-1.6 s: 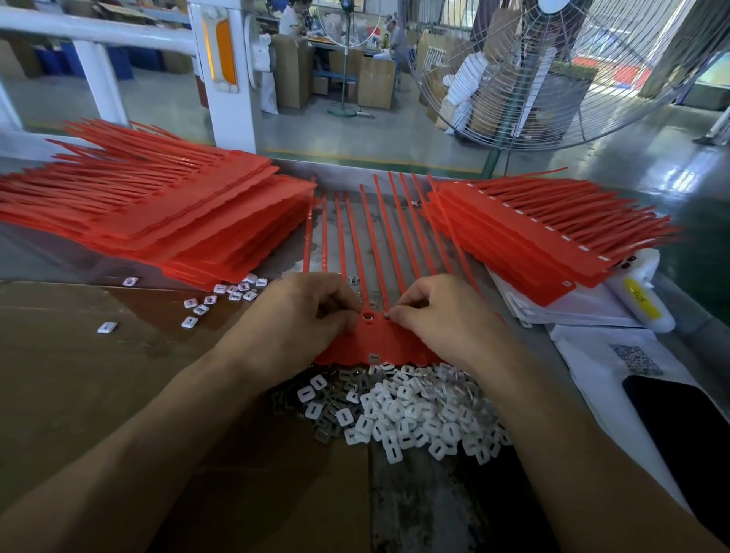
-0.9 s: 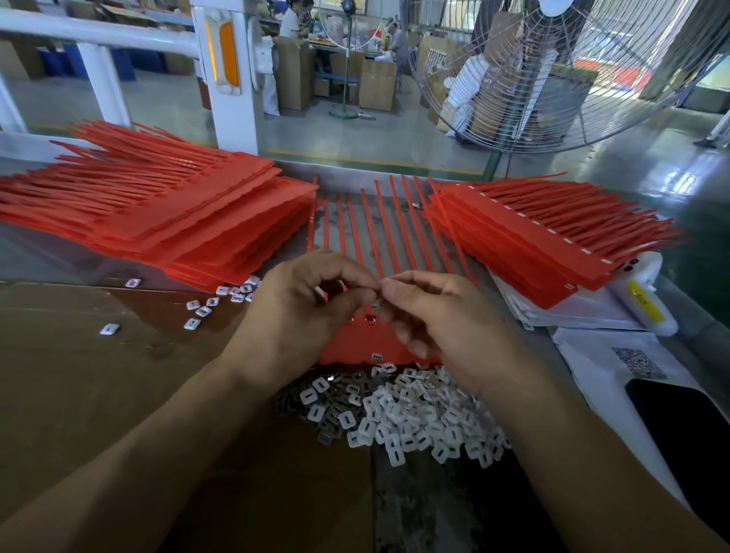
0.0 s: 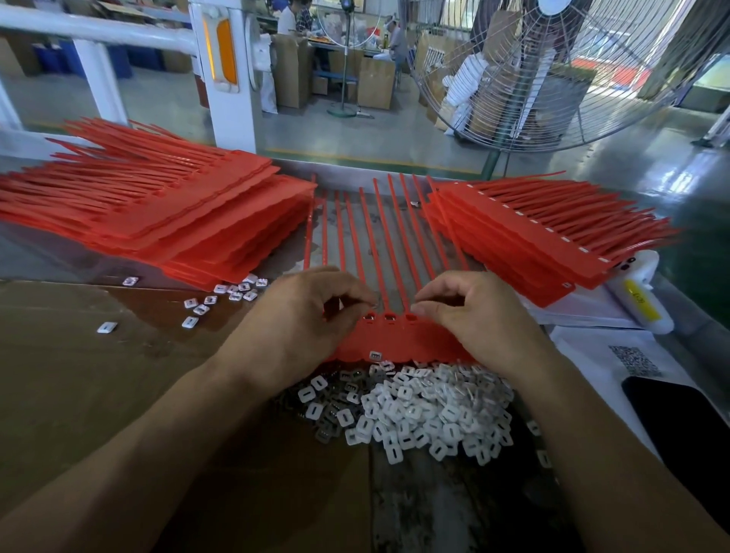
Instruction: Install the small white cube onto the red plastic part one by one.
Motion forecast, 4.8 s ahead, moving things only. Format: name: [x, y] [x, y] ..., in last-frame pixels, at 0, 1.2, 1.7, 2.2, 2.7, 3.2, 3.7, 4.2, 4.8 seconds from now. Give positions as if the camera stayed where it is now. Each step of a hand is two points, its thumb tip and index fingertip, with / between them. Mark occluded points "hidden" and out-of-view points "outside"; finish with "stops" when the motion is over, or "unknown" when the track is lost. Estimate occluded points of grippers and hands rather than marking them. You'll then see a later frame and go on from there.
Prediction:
small metal clip: [375, 356] [374, 357] [379, 361] [377, 330] [376, 299] [381, 293] [433, 313] [431, 317] [431, 320]
left hand: [366, 307]/[379, 300] [376, 360]/[384, 351] [380, 366]/[386, 361] [378, 335]/[377, 338] [372, 297]/[374, 293] [368, 286]/[370, 261] [381, 336]/[387, 334] [383, 342]/[387, 340] [369, 360]/[381, 359]
right hand: [411, 305]/[414, 303] [408, 306]/[411, 308] [409, 292]/[412, 303] [399, 284]/[397, 298] [378, 297]/[375, 280] [388, 294]/[385, 296] [432, 302]/[432, 311] [427, 310]/[432, 313] [435, 298]/[432, 308]

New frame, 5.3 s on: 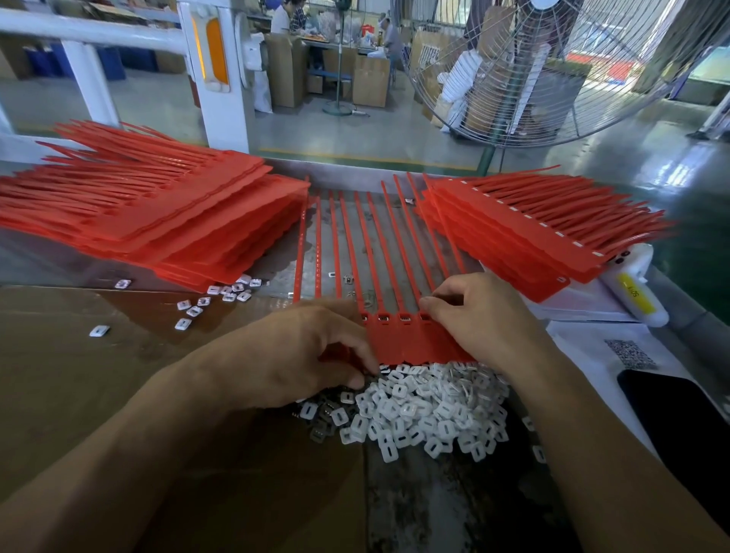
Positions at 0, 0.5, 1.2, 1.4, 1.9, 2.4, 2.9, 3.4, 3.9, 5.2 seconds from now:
small metal clip: hidden [364, 379] [365, 297] [366, 299] [365, 300] [364, 294] [363, 290] [427, 272] [452, 309] [444, 318]
left hand: [365, 382]/[381, 371] [364, 382]/[368, 377] [362, 303]/[362, 302] [364, 297]/[363, 304] [365, 310]/[364, 302] [361, 296]/[361, 298] [359, 292]/[359, 295] [366, 304]/[361, 304] [370, 310]/[368, 308] [367, 306]/[368, 299]
right hand: [419, 294]/[425, 307] [421, 290]/[425, 307] [369, 315]/[360, 289] [369, 309]/[362, 294] [370, 309]/[366, 296] [368, 305]/[366, 293] [365, 299]/[365, 288] [429, 273]/[423, 284] [455, 304]/[451, 311] [436, 276]/[427, 277]

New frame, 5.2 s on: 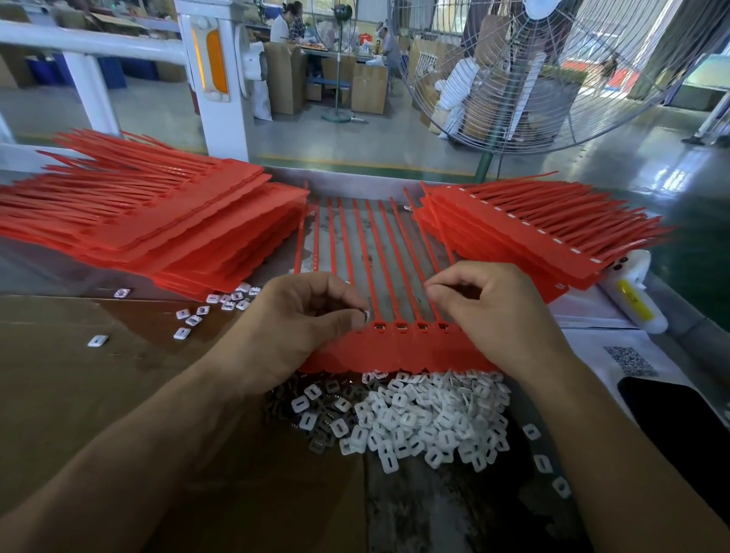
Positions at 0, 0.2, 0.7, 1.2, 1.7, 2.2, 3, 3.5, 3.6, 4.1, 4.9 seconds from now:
small metal clip: [366, 316] [362, 305] [365, 311] [448, 286] [461, 324] stops
left hand: [363, 318]/[364, 311] [360, 313]/[359, 296] [361, 310]/[364, 297] [361, 305]/[364, 304] [362, 310]/[368, 312] [361, 310]/[365, 314] [364, 330]/[367, 329] [362, 385]/[367, 379] [360, 389]/[366, 383] [352, 394]/[363, 388] [355, 392]/[359, 379]
right hand: [432, 287]/[423, 288] [380, 307]/[373, 292] [363, 321]/[366, 321] [454, 284]/[451, 294] [463, 315]/[467, 330] [455, 315]/[463, 332] [457, 316]/[459, 324] [453, 318]/[458, 323] [453, 315]/[458, 322] [455, 316]/[458, 322] [463, 314]/[463, 321]

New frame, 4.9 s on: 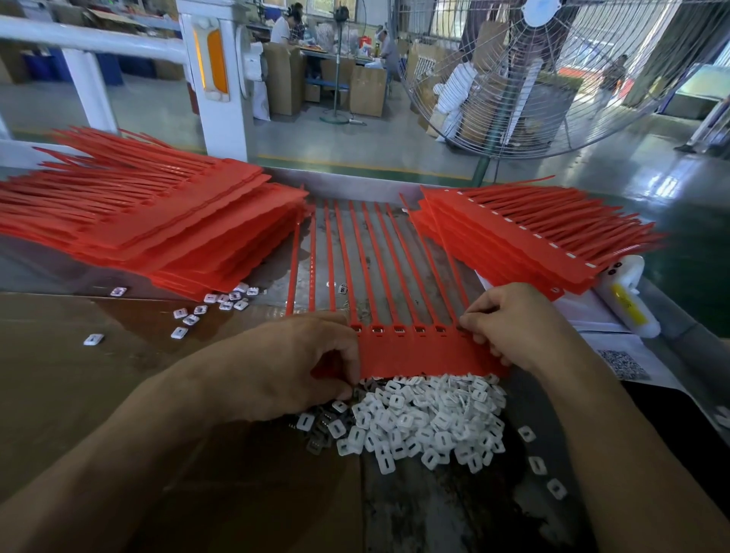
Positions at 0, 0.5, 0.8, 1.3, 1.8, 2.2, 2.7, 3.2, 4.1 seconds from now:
small metal clip: hidden hidden hidden hidden [355, 388] [362, 317] [364, 302] [462, 291] [482, 333]
left hand: [353, 393]/[357, 380] [353, 391]/[358, 382] [351, 390]/[354, 382] [354, 391]/[362, 385] [352, 390]/[356, 380] [361, 328]/[359, 312] [358, 310]/[355, 303] [355, 321]/[348, 315] [369, 381]/[364, 323]
right hand: [461, 316]/[462, 323] [455, 318]/[464, 325] [455, 321]/[457, 324] [460, 328]/[450, 332] [440, 302]/[441, 310] [399, 297]/[391, 294] [372, 306]/[366, 306] [468, 287]/[462, 294] [484, 325]/[491, 335]

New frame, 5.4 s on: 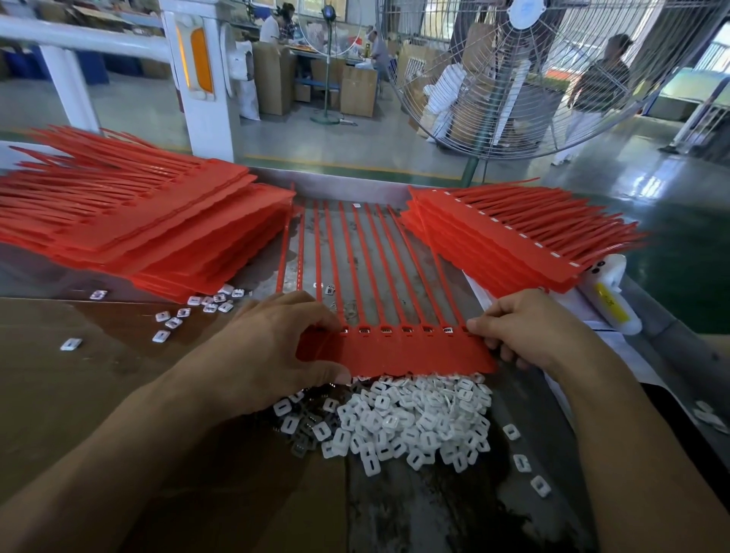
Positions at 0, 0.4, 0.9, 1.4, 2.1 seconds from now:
right hand: [465, 321]/[475, 332] [460, 314]/[473, 331] [442, 313]/[465, 325] [443, 313]/[462, 324] [468, 317]/[467, 330]

